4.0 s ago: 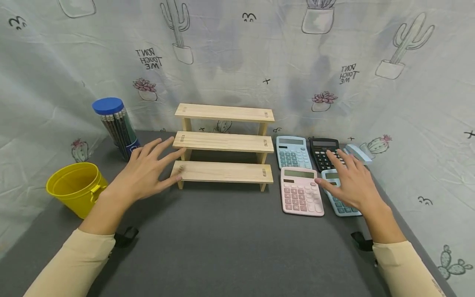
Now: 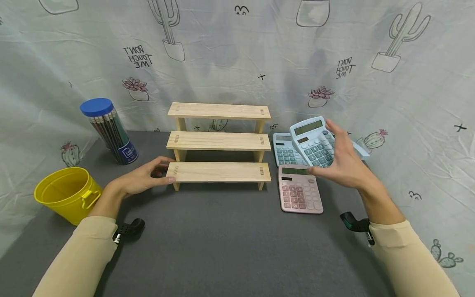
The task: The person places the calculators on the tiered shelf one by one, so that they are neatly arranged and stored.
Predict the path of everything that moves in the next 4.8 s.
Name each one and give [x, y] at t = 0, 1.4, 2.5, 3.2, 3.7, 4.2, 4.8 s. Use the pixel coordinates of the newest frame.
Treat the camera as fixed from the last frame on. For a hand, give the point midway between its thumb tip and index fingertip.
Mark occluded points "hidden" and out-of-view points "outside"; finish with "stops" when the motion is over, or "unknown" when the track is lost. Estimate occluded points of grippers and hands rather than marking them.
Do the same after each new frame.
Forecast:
light blue calculator: [315, 144] [250, 116] [203, 104] [200, 102] stops
right hand: [316, 145] [251, 117] [200, 104] [191, 107] [193, 104] [189, 104] [189, 104]

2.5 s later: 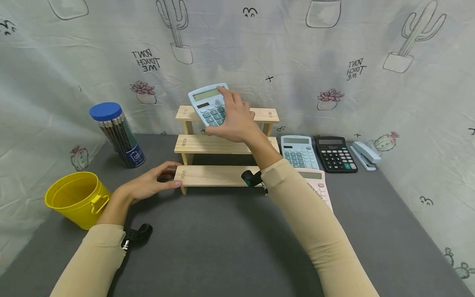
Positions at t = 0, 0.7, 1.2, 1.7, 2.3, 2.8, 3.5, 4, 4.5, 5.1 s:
right hand: [209, 106] [199, 110] [201, 107] [197, 106] [197, 107] [198, 106] [205, 107] [232, 126] [261, 141] [292, 154]

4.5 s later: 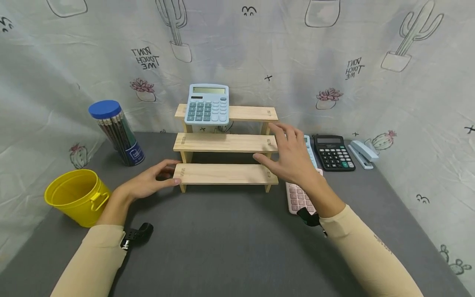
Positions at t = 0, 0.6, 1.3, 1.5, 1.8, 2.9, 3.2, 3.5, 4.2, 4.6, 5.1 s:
pink calculator: [304, 193] [304, 193] [304, 193] [304, 193] [304, 193] [311, 188] [312, 185] [313, 181] [320, 163] [315, 151] [303, 138]
right hand: [260, 140] [291, 153] [302, 170] [300, 173] [303, 173] [305, 189] [310, 189] [317, 182] [322, 165] [315, 155] [303, 142]

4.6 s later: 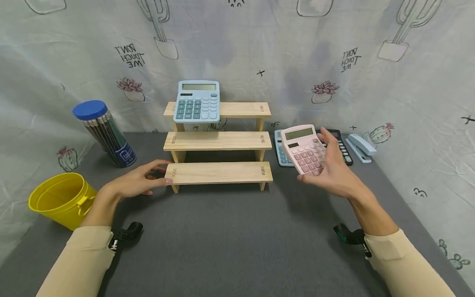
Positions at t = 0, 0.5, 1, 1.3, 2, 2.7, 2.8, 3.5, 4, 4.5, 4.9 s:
pink calculator: [305, 151] [292, 137] [278, 125] [271, 119] [251, 109] [247, 104] [247, 104] [243, 102] stops
right hand: [309, 152] [296, 139] [280, 127] [273, 121] [249, 112] [240, 109] [239, 109] [236, 107] stops

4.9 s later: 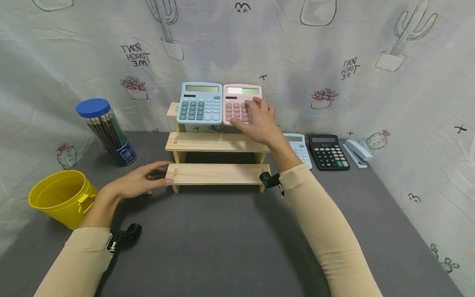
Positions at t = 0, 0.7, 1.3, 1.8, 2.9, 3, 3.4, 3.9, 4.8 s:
right hand: [236, 111] [241, 105] [261, 105] [287, 120] [317, 142] [319, 144] [322, 148] [322, 153] [328, 155]

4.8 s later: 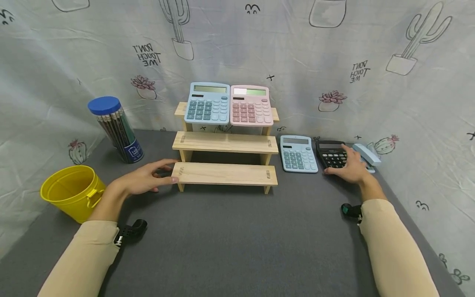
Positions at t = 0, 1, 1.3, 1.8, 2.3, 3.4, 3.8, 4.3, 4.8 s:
black calculator: [335, 155] [335, 151] [336, 149] [325, 149] [315, 151] [277, 159] [267, 158] [252, 157] [240, 153]
right hand: [335, 158] [337, 151] [337, 151] [327, 152] [317, 157] [279, 165] [269, 166] [254, 163] [241, 159]

